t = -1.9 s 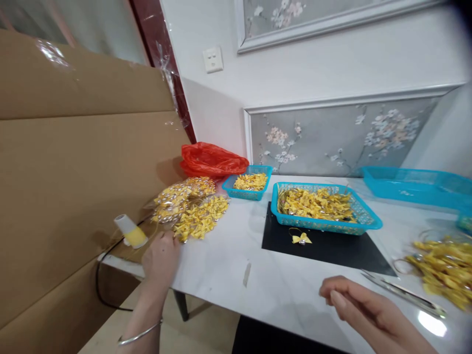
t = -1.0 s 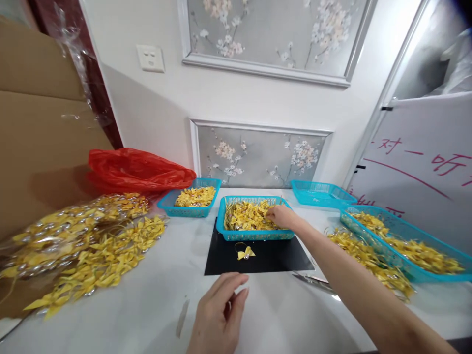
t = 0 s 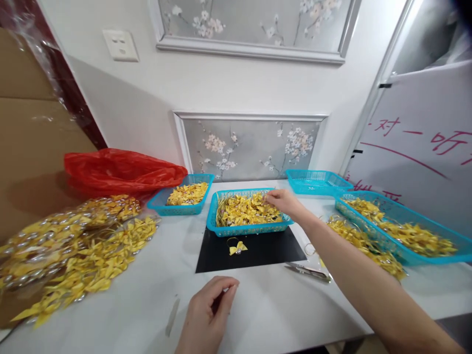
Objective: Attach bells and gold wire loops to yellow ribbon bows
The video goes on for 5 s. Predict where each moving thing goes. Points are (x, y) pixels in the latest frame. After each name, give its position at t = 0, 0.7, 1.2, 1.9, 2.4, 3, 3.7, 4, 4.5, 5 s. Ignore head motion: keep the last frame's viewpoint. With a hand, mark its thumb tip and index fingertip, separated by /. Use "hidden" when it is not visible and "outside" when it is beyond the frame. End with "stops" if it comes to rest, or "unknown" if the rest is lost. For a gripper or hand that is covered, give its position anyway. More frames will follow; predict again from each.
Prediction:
yellow ribbon bow with bell and gold loop: (261, 202) (257, 304) (259, 315) (262, 313) (261, 321) (256, 315) (258, 328) (256, 339) stops
metal thread snips: (309, 272) (309, 272) hidden hidden (302, 270) (285, 313) (284, 324) (321, 322) (323, 333) outside
left hand: (238, 285)/(243, 286) (258, 311)/(253, 275) (267, 318)/(263, 296) (271, 314)/(266, 307) (268, 318)/(260, 303) (265, 314)/(255, 294) (263, 328)/(262, 309) (249, 343)/(268, 321) (248, 342)/(269, 323) (249, 337)/(272, 322)
right hand: (261, 195)/(260, 193) (264, 269)/(260, 273) (284, 286)/(275, 286) (296, 262)/(290, 261) (309, 270)/(303, 273) (286, 312)/(280, 334) (288, 323)/(275, 341) (282, 343)/(280, 319) (278, 327)/(281, 348) (276, 351)/outside

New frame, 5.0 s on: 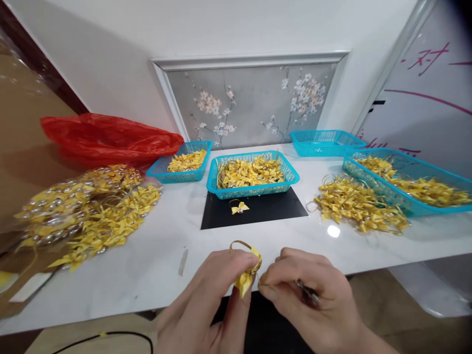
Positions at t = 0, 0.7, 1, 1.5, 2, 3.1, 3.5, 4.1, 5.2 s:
yellow ribbon bow with bell and gold loop: (246, 278) (255, 280) (251, 275) (254, 277) (252, 274) (253, 272) (254, 272) (254, 272) (263, 275)
metal thread snips: (308, 292) (304, 259) (306, 269) (302, 258) (306, 260) (314, 268) (316, 288) (323, 305) (308, 264)
left hand: (239, 276)/(260, 263) (266, 282)/(263, 283) (266, 274)/(267, 280) (264, 275)/(267, 277) (263, 269)/(261, 276) (253, 273)/(263, 273) (254, 275)/(263, 274) (253, 274)/(261, 273) (270, 270)/(269, 268)
right hand: (266, 285)/(264, 301) (262, 260)/(268, 273) (262, 270)/(263, 278) (261, 259)/(265, 269) (264, 261)/(268, 272) (269, 271)/(272, 284) (273, 282)/(268, 294) (277, 282)/(269, 299) (269, 258)/(271, 268)

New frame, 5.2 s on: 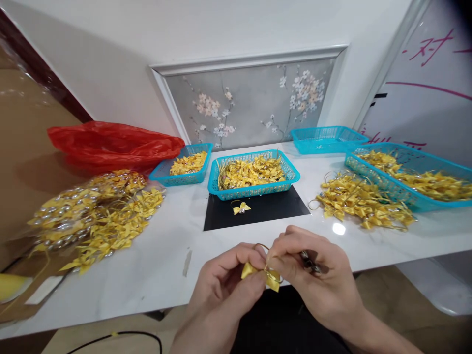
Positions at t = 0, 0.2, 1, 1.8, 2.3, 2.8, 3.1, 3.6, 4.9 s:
yellow ribbon bow with bell and gold loop: (263, 274) (262, 275) (247, 259) (254, 263) (257, 255) (258, 259) (258, 258) (260, 259) (257, 263)
metal thread snips: (309, 263) (309, 262) hidden (307, 230) stops
left hand: (269, 270)/(269, 268) (269, 269)/(269, 268) (257, 256)/(255, 253) (258, 260)/(257, 258) (260, 266)/(262, 266) (252, 269)/(255, 285) (256, 272)/(258, 277) (254, 275)/(267, 285) (250, 273)/(252, 277)
right hand: (269, 257)/(271, 268) (267, 256)/(270, 266) (283, 238)/(275, 221) (270, 255)/(277, 272) (263, 270)/(262, 285) (266, 268)/(269, 284) (261, 276)/(263, 294) (264, 273)/(266, 293) (272, 273)/(260, 286)

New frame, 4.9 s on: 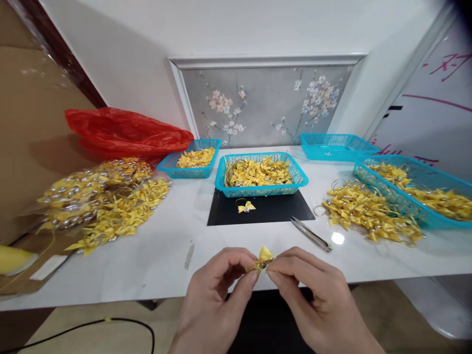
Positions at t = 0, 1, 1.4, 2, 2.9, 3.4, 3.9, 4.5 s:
yellow ribbon bow with bell and gold loop: (263, 261) (265, 266) (265, 266) (267, 267) (267, 265) (266, 262) (254, 251) (268, 244)
left hand: (255, 269)/(258, 274) (258, 272)/(261, 274) (258, 272)/(257, 272) (260, 275)/(259, 276) (260, 266)/(257, 270) (258, 272)/(263, 272) (248, 253)/(243, 253) (262, 245)/(255, 246)
right hand: (278, 272)/(266, 283) (274, 275)/(262, 282) (272, 276)/(271, 282) (278, 271)/(270, 279) (277, 272)/(268, 276) (276, 271)/(263, 269) (305, 252)/(295, 253) (315, 241)/(312, 249)

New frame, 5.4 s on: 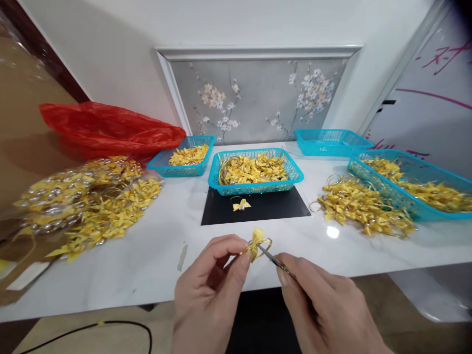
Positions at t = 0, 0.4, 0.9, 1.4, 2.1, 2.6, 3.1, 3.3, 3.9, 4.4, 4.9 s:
yellow ribbon bow with bell and gold loop: (256, 244) (257, 246) (261, 253) (259, 265) (267, 265) (270, 268) (262, 269) (260, 271) (258, 268) (250, 270) (250, 272)
metal thread snips: (280, 265) (278, 265) (298, 256) (281, 263) (291, 242) (289, 246) (288, 256) (286, 264) (276, 308) (268, 322) (275, 291)
left hand: (248, 252)/(248, 249) (250, 253)/(249, 248) (255, 257)/(250, 250) (258, 263)/(253, 254) (262, 264)/(266, 259) (255, 268)/(271, 278) (252, 264)/(261, 271) (250, 265)/(257, 274) (253, 275)/(258, 283) (254, 275)/(250, 281) (249, 281)/(247, 284)
right hand: (285, 275)/(271, 270) (284, 274)/(268, 262) (273, 257)/(260, 244) (283, 249)/(261, 261) (273, 243)/(288, 258) (270, 249)/(283, 264) (272, 256)/(278, 275) (278, 261)/(274, 281) (284, 268)/(263, 280) (269, 278)/(256, 290) (283, 269)/(256, 288)

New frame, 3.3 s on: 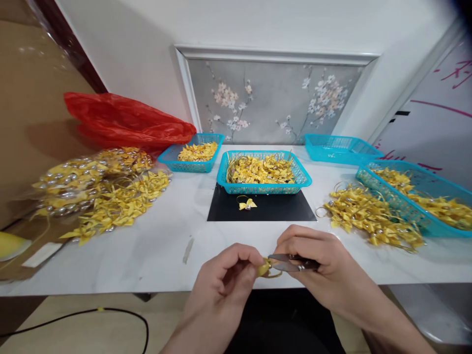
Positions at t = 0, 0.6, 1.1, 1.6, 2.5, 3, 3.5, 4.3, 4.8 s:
yellow ribbon bow with bell and gold loop: (267, 267) (267, 264) (260, 265) (260, 266) (259, 269) (260, 270) (258, 273) (258, 262) (257, 260)
metal thread snips: (294, 263) (286, 303) (279, 314) (285, 287) (280, 257) (280, 253) (275, 256) (301, 279) (283, 271)
left hand: (257, 261)/(265, 270) (262, 271)/(267, 278) (263, 270)/(259, 275) (258, 275)/(257, 277) (255, 270)/(257, 270) (255, 270)/(257, 269) (255, 268)/(266, 269) (245, 260)/(245, 272) (250, 259)/(249, 265)
right hand: (285, 260)/(282, 278) (293, 266)/(271, 275) (280, 273)/(265, 284) (292, 267)/(265, 283) (273, 261)/(271, 271) (261, 261)/(265, 263) (258, 263)/(266, 266) (284, 282)/(280, 278) (280, 259)/(263, 271)

